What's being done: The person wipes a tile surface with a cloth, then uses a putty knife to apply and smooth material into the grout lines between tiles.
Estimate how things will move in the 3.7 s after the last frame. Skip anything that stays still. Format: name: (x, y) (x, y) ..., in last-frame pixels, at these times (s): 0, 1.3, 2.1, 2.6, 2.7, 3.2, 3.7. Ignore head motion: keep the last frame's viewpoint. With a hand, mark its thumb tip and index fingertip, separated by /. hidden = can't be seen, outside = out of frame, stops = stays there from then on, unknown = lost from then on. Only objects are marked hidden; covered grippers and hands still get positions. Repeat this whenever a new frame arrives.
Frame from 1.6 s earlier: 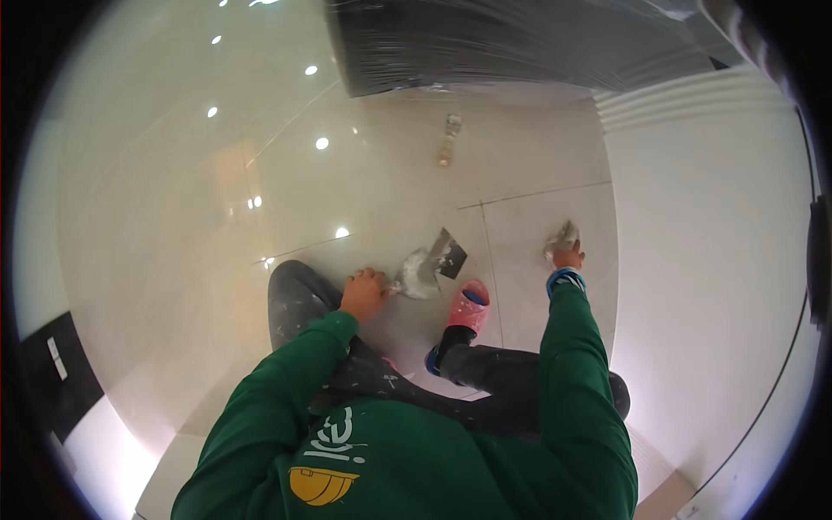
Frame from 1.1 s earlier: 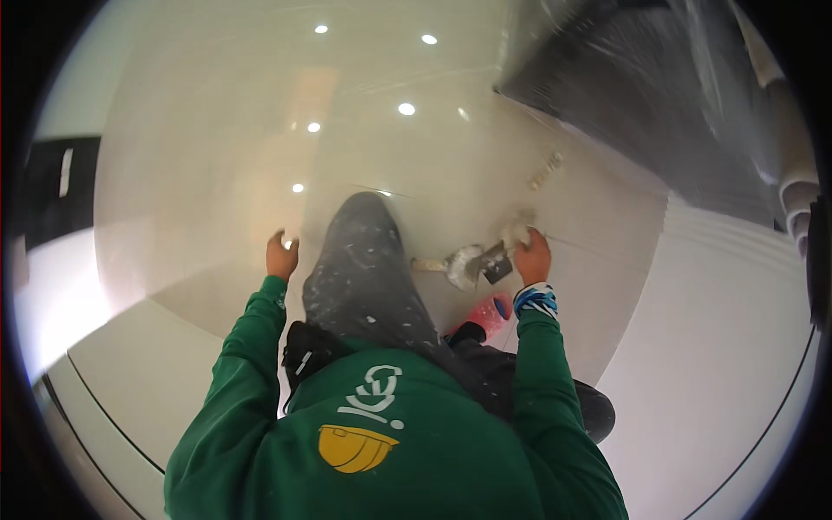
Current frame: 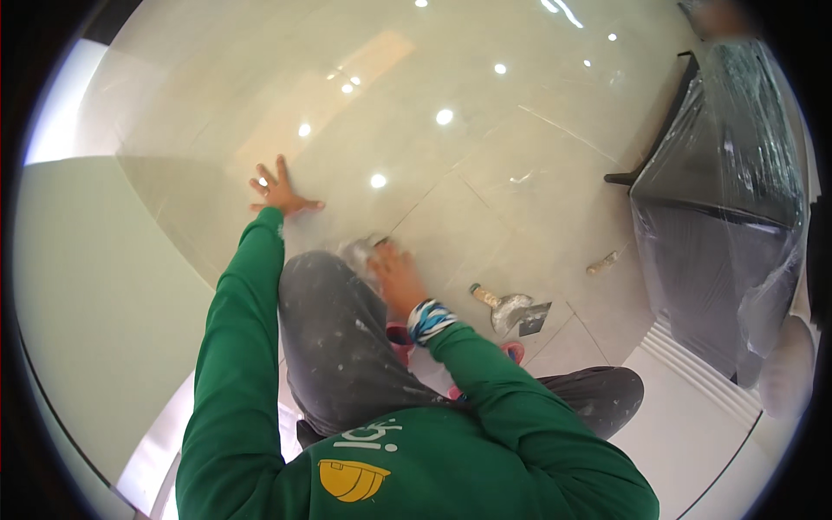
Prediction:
crumpled gray cloth: (368, 255) (569, 62) (534, 18) outside (538, 18) outside outside
left hand: (320, 208)/(280, 158) (310, 230)/(261, 177) (292, 50)/(270, 48) (295, 53)/(272, 50) stops
right hand: (380, 280)/(372, 259) (558, 69)/(573, 65) (524, 28)/(534, 19) outside (524, 28)/(536, 17) outside outside

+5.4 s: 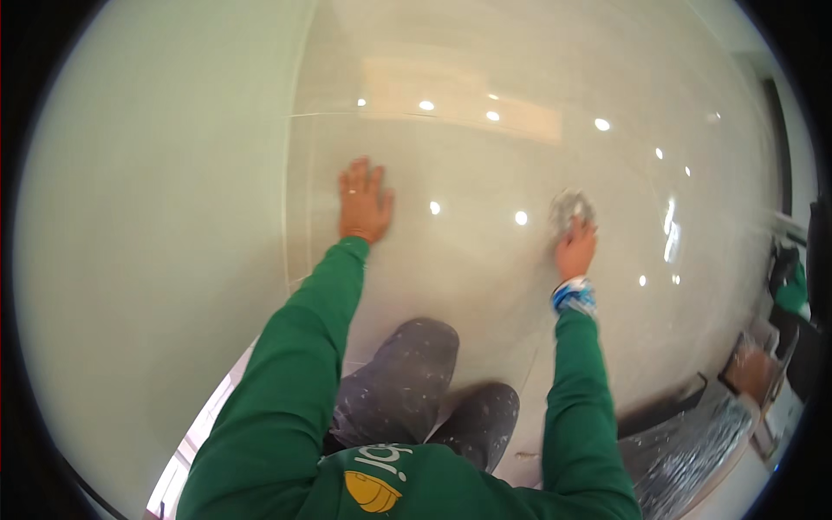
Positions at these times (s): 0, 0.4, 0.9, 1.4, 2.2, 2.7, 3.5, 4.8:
crumpled gray cloth: (572, 213) (448, 120) (320, 101) (341, 106) (332, 253) (337, 260) (338, 212) outside
left hand: (389, 192)/(380, 166) (395, 196)/(383, 170) (398, 204)/(385, 170) (396, 195)/(382, 168) (425, 271)/(423, 250) (431, 269)/(428, 249) (426, 277)/(416, 254) (418, 144)/(413, 120)
right hand: (566, 244)/(573, 225) (452, 142)/(451, 122) (311, 121)/(305, 106) (333, 120)/(318, 108) (329, 266)/(318, 250) (334, 273)/(329, 266) (338, 233)/(321, 223) outside

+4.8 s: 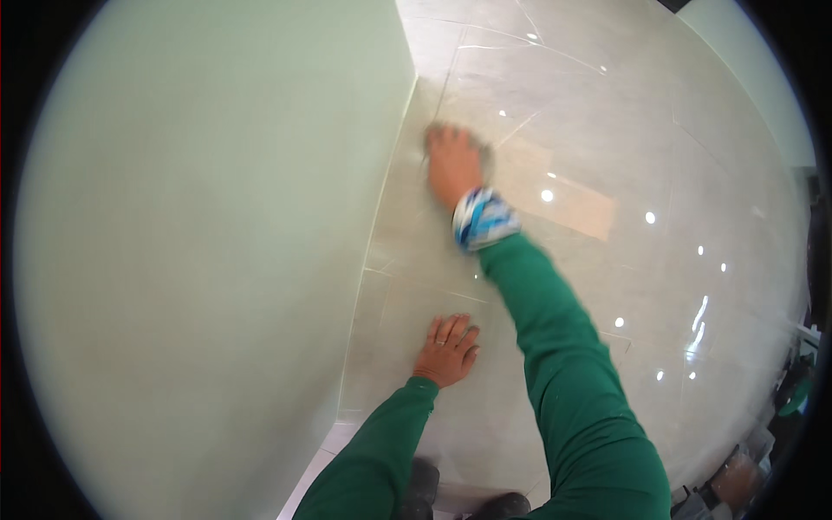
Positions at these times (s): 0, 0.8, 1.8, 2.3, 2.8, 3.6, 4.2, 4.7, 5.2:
crumpled gray cloth: (458, 147) (653, 249) (623, 334) (627, 331) (656, 348) (588, 442) outside outside outside
left hand: (475, 347)/(475, 326) (473, 358)/(472, 337) (478, 354)/(480, 336) (476, 347)/(477, 328) (476, 351)/(478, 334) (477, 334)/(471, 313) (429, 497)/(436, 483) (428, 505)/(437, 491) (423, 496)/(434, 483)
right hand: (441, 159)/(437, 137) (654, 271)/(660, 248) (621, 364)/(629, 343) (628, 361)/(637, 344) (650, 367)/(660, 353) (582, 475)/(599, 460) outside outside outside

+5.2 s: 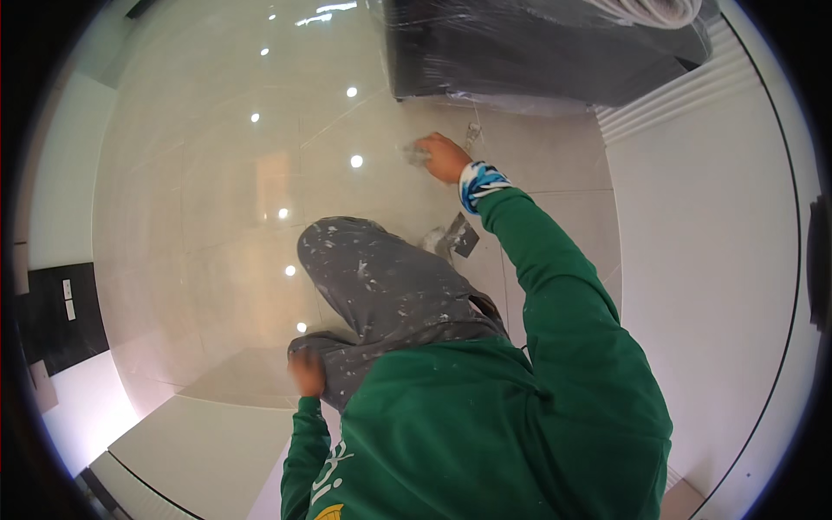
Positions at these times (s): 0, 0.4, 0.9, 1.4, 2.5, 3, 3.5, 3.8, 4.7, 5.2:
small black putty knife: (462, 237) (456, 231) (448, 230) hidden (357, 232) (149, 216) hidden hidden hidden hidden
wide metal scraper with wooden handle: (435, 242) (435, 242) (415, 250) (395, 257) (111, 347) hidden hidden hidden hidden hidden
left hand: (315, 355)/(304, 348) (316, 345)/(310, 340) (395, 289)/(391, 278) (407, 268)/(402, 263) (205, 416)/(199, 405) (183, 324)/(192, 345) unknown
right hand: (419, 162)/(418, 147) (462, 245)/(473, 227) (460, 247)/(468, 236) (472, 237)/(478, 228) (388, 249)/(386, 243) (245, 283)/(258, 270) (348, 82)/(358, 78) outside/(334, 13) outside unknown

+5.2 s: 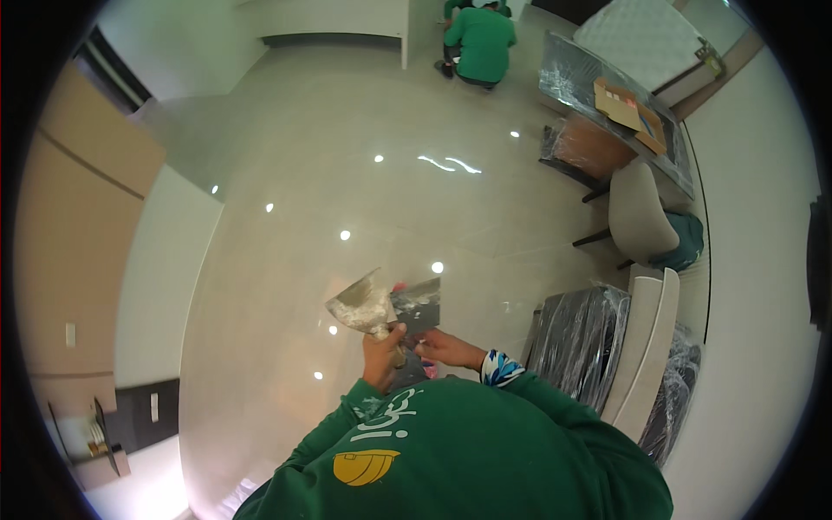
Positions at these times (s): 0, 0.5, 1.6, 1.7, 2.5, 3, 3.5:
small black putty knife: (417, 307) (467, 237) (545, 167) (542, 160) (517, 87) (515, 57) (517, 39)
wide metal scraper with wooden handle: (365, 305) (406, 237) (357, 177) (361, 166) (391, 79) (418, 22) outside
left hand: (403, 328)/(398, 327) (428, 256)/(425, 261) (374, 187)/(367, 187) (374, 175)/(368, 176) (402, 83)/(398, 91) (424, 24)/(417, 27) outside
right hand: (417, 347)/(413, 335) (474, 240)/(455, 253) (545, 167)/(547, 179) (542, 162)/(544, 174) (520, 86)/(518, 90) (517, 56)/(517, 60) (517, 38)/(516, 41)

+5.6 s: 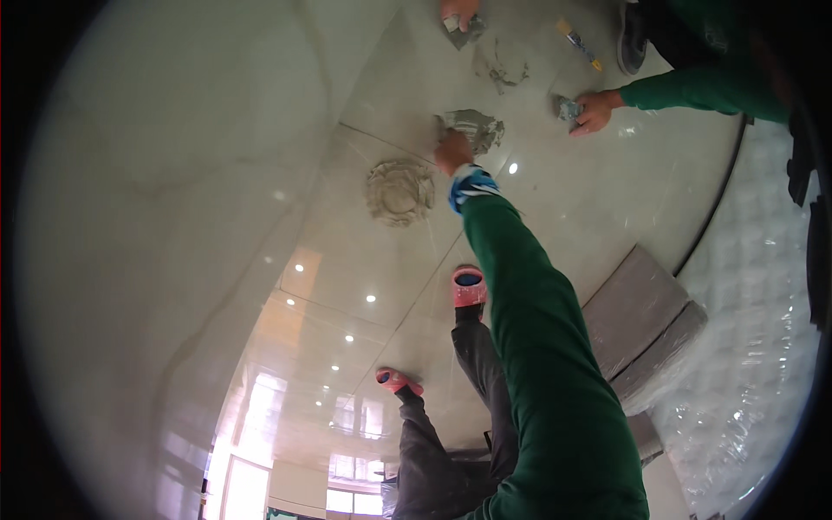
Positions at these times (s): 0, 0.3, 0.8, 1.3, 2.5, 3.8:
small black putty knife: (458, 129) (459, 125) (463, 138) (455, 124) (475, 152) hidden
left hand: (215, 123)/(193, 98) (207, 139)/(183, 110) (155, 422)/(124, 393) (176, 474)/(146, 454) (197, 516)/(162, 499) unknown
right hand: (439, 143)/(449, 137) (447, 134)/(460, 129) (481, 152)/(483, 139) (437, 133)/(449, 127) (499, 171)/(486, 157) unknown

